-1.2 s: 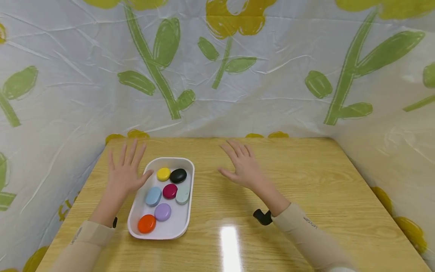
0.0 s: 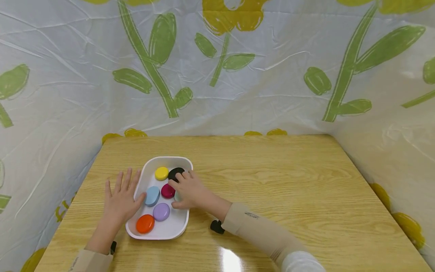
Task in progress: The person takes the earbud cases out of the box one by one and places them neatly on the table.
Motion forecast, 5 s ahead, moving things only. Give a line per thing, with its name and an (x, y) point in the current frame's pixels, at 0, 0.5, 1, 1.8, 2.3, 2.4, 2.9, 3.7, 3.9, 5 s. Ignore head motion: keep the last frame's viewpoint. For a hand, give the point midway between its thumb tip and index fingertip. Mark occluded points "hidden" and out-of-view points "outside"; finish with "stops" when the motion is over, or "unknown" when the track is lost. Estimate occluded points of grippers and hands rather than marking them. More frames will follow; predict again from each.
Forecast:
mint green earbud case: (179, 196) (178, 197) (178, 197) (198, 168) (209, 174) stops
right hand: (177, 193) (178, 196) (177, 196) (199, 170) (211, 176) (211, 178) (210, 181) (198, 175) (191, 179) (165, 218)

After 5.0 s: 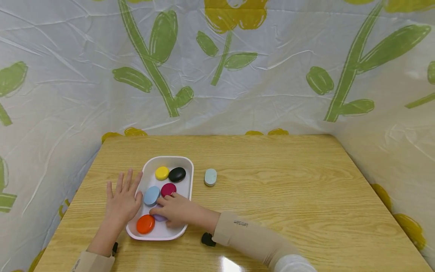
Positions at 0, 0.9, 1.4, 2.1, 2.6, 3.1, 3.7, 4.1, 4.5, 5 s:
lavender earbud case: (160, 214) (166, 202) (196, 175) (225, 176) stops
right hand: (165, 219) (170, 206) (199, 176) (227, 176) (228, 179) (227, 177) (188, 188) (162, 217) (153, 233) (152, 233)

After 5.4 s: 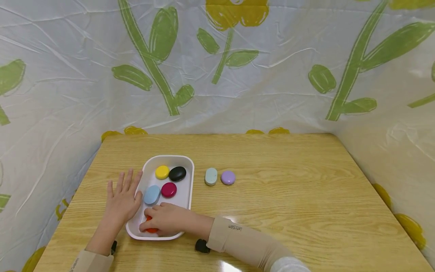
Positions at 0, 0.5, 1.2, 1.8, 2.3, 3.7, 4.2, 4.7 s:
orange earbud case: (152, 224) (170, 200) (229, 174) (245, 177) stops
right hand: (155, 233) (172, 207) (230, 177) (246, 180) (246, 181) (176, 188) (169, 192) (169, 192)

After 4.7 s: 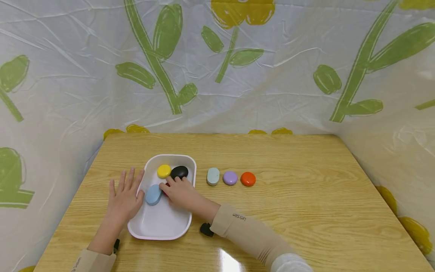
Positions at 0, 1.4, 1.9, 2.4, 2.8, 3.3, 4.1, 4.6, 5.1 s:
magenta earbud case: hidden (193, 177) (247, 168) (266, 177) stops
right hand: (171, 192) (197, 178) (249, 168) (269, 175) (271, 178) (268, 174) (197, 172) (169, 189) (162, 195)

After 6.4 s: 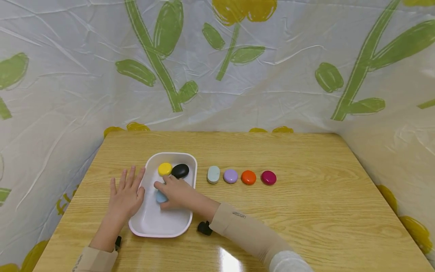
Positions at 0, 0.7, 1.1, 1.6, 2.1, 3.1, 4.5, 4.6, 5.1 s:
light blue earbud case: (162, 195) (201, 187) (214, 197) stops
black earbud case: (180, 171) (180, 171) (180, 171) (180, 171) (180, 171) (177, 170) (176, 170) (174, 171) (190, 178)
right hand: (165, 197) (204, 190) (218, 200) (218, 203) (212, 190) (181, 170) (174, 173) (173, 174) (189, 183)

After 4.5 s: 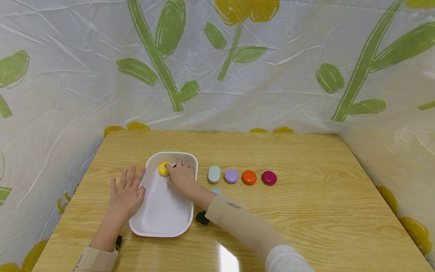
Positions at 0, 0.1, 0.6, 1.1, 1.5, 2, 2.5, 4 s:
black earbud case: (177, 169) (175, 171) (191, 178) (226, 186) (234, 194) (234, 197) (234, 198) (237, 192)
right hand: (175, 173) (173, 174) (190, 183) (225, 191) (233, 198) (233, 202) (233, 202) (169, 172)

